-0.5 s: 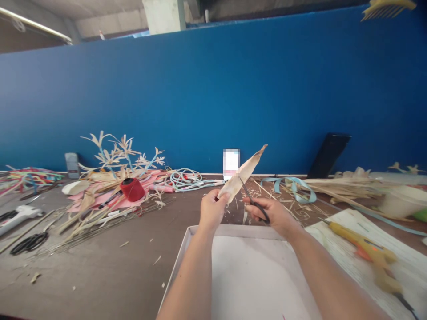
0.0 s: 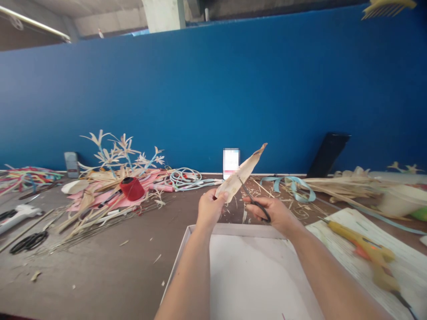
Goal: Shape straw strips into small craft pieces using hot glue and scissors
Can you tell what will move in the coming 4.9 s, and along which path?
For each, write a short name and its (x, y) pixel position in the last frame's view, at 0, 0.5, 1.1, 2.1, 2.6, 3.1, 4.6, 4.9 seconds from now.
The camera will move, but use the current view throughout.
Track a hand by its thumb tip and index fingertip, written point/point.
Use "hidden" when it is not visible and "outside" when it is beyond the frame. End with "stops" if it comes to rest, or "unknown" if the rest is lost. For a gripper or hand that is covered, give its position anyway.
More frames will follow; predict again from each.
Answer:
dried corn husk: (240, 175) (239, 177) (213, 170) (214, 170) (213, 170) (210, 175) (220, 179) (222, 179)
black-handled scissors: (252, 200) (252, 200) (240, 209) (240, 209) (240, 208) (240, 212) (241, 208) (242, 207)
left hand: (227, 193)/(226, 195) (233, 198)/(230, 197) (226, 192)/(225, 189) (228, 191)/(226, 189) (228, 191)/(226, 189) (220, 187)/(220, 187) (229, 191)/(229, 192) (230, 192)/(232, 193)
right hand: (247, 205)/(243, 201) (248, 205)/(244, 201) (236, 216)/(230, 207) (236, 215)/(230, 208) (236, 216)/(232, 211) (235, 218)/(230, 207) (236, 213)/(234, 213) (237, 211)/(235, 212)

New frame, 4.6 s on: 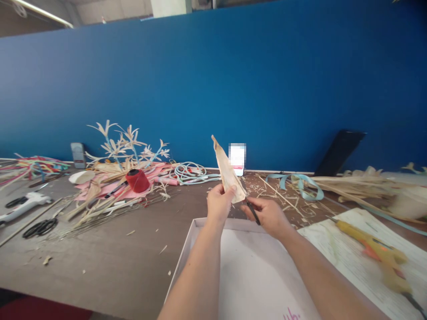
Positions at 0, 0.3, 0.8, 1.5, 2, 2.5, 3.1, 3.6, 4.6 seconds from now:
dried corn husk: (228, 173) (230, 174) (229, 173) (236, 173) (250, 186) (237, 186) (276, 259) stops
black-handled scissors: (248, 204) (249, 202) (249, 202) (272, 190) (268, 191) (268, 191) (280, 186) (262, 188) (245, 203)
small cut husk strip: hidden hidden hidden hidden hidden (257, 203) (262, 195) (247, 190) (230, 182)
left hand: (236, 186)/(236, 187) (238, 187)/(238, 188) (239, 187)/(239, 188) (240, 190)/(239, 191) (251, 195)/(249, 195) (237, 191)/(236, 195) (256, 195)/(252, 195) (251, 195)/(246, 194) (230, 183)/(226, 183)
right hand: (243, 208)/(241, 208) (244, 207)/(242, 207) (244, 207)/(240, 201) (258, 190)/(259, 183) (256, 196)/(255, 187) (259, 192)/(258, 187) (266, 187)/(267, 179) (248, 189)/(252, 183) (237, 206)/(233, 196)

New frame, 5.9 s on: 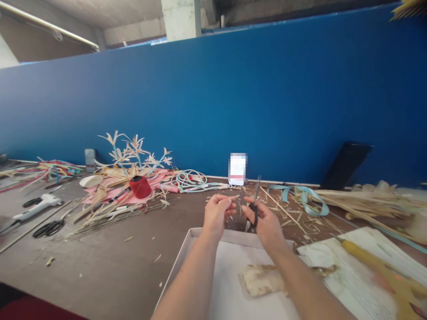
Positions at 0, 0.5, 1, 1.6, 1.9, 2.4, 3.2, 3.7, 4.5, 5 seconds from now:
black-handled scissors: (254, 206) (258, 205) (256, 206) (252, 207) (251, 206) (257, 206) (262, 202) (262, 204) (244, 213) (243, 214)
small cut husk strip: (234, 199) (236, 206) (236, 204) (234, 205) (234, 204) (244, 197) (241, 202) (244, 212) (233, 200) (232, 201)
left hand: (232, 199)/(228, 200) (241, 208)/(238, 207) (239, 201)/(237, 206) (234, 198)/(235, 204) (233, 196)/(236, 200) (245, 204)/(243, 206) (241, 202)/(239, 209) (246, 212)/(245, 211) (235, 199)/(235, 200) (235, 199)/(234, 200)
right hand: (244, 207)/(245, 199) (247, 207)/(250, 197) (245, 208)/(246, 199) (239, 212)/(240, 202) (240, 211)/(241, 202) (245, 207)/(247, 199) (251, 204)/(252, 191) (252, 205)/(251, 192) (238, 216)/(235, 209) (236, 217)/(233, 211)

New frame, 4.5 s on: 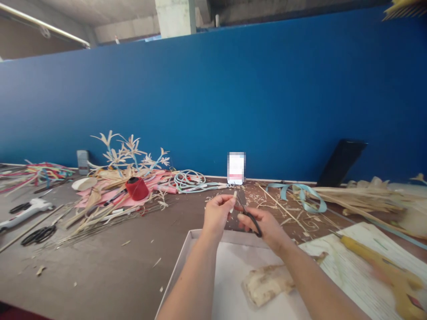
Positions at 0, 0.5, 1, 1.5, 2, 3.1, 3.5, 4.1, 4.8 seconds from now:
black-handled scissors: (245, 212) (243, 213) (261, 202) (268, 199) (266, 200) (258, 203) (245, 216) (244, 215) (262, 201)
small cut husk strip: (234, 200) (232, 200) (239, 203) (251, 211) (249, 215) (242, 204) (234, 201) (234, 200) (244, 207)
left hand: (236, 199)/(235, 199) (235, 198)/(234, 200) (241, 203)/(241, 204) (252, 218)/(249, 218) (250, 212)/(254, 215) (244, 203)/(242, 205) (235, 198)/(234, 201) (235, 199)/(235, 202) (247, 207)/(242, 205)
right hand: (239, 216)/(235, 208) (237, 217)/(234, 211) (249, 205)/(250, 195) (256, 202)/(258, 195) (255, 202)/(255, 194) (249, 207)/(246, 198) (238, 221)/(234, 212) (238, 218)/(234, 212) (250, 205)/(251, 195)

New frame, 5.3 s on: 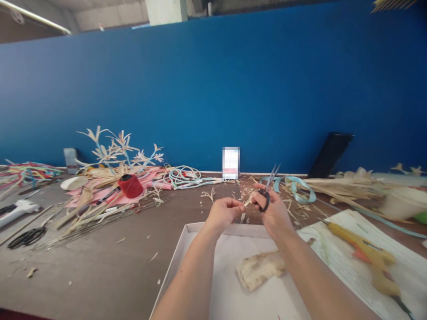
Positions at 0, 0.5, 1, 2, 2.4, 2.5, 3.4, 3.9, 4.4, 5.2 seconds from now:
black-handled scissors: (266, 191) (271, 191) (263, 192) (254, 205) (253, 208) (253, 208) (251, 209) stops
small cut husk strip: (248, 201) (249, 201) (247, 200) (235, 200) (239, 201) (240, 201) (242, 204) (243, 203) (242, 203) (238, 197)
thin pale stick: hidden hidden hidden hidden hidden hidden hidden (275, 201) (268, 192) (280, 169)
left hand: (247, 207)/(244, 208) (245, 210)/(246, 206) (246, 205)/(244, 207) (235, 203)/(235, 207) (237, 206)/(238, 209) (238, 206)/(238, 209) (240, 207)/(242, 210) (241, 208)/(242, 211) (241, 207)/(242, 210) (237, 200)/(239, 202)
right hand: (254, 192)/(256, 184) (258, 191)/(260, 184) (251, 194)/(253, 186) (253, 211)/(261, 210) (255, 215)/(262, 212) (255, 215)/(261, 212) (255, 214)/(257, 213) (258, 214)/(257, 213) (276, 200)/(273, 196) (271, 193)/(272, 193)

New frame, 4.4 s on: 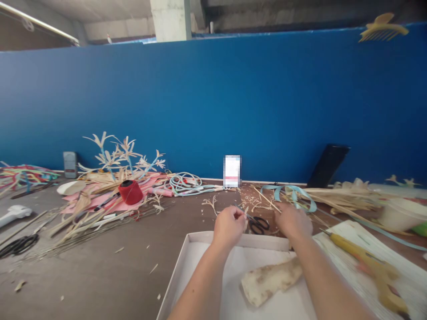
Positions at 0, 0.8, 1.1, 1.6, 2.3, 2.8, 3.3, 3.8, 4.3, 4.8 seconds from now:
small cut husk strip: (245, 212) (241, 206) (236, 202) (237, 201) (253, 205) (250, 207) (242, 198) (241, 207) (236, 209) (243, 206)
thin pale stick: (270, 201) (282, 179) (268, 185) (263, 180) (268, 183) (267, 184) (233, 192) (233, 199) (226, 202) (248, 198)
light blue ribbon: (297, 196) (298, 196) (285, 191) (286, 214) stops
left hand: (243, 216)/(244, 219) (239, 209)/(241, 210) (233, 208)/(236, 205) (235, 206)/(236, 202) (239, 209)/(240, 202) (244, 212)/(245, 211) (238, 205)/(240, 207) (241, 208)/(241, 211) (236, 213)/(237, 216) (239, 214)/(239, 217)
right hand: (277, 209)/(274, 205) (273, 202)/(273, 202) (274, 198)/(273, 197) (261, 203)/(259, 199) (255, 201)/(257, 209) (253, 201)/(253, 209) (249, 207)/(242, 200) (246, 211)/(240, 205) (245, 215)/(235, 208) (257, 206)/(251, 196)

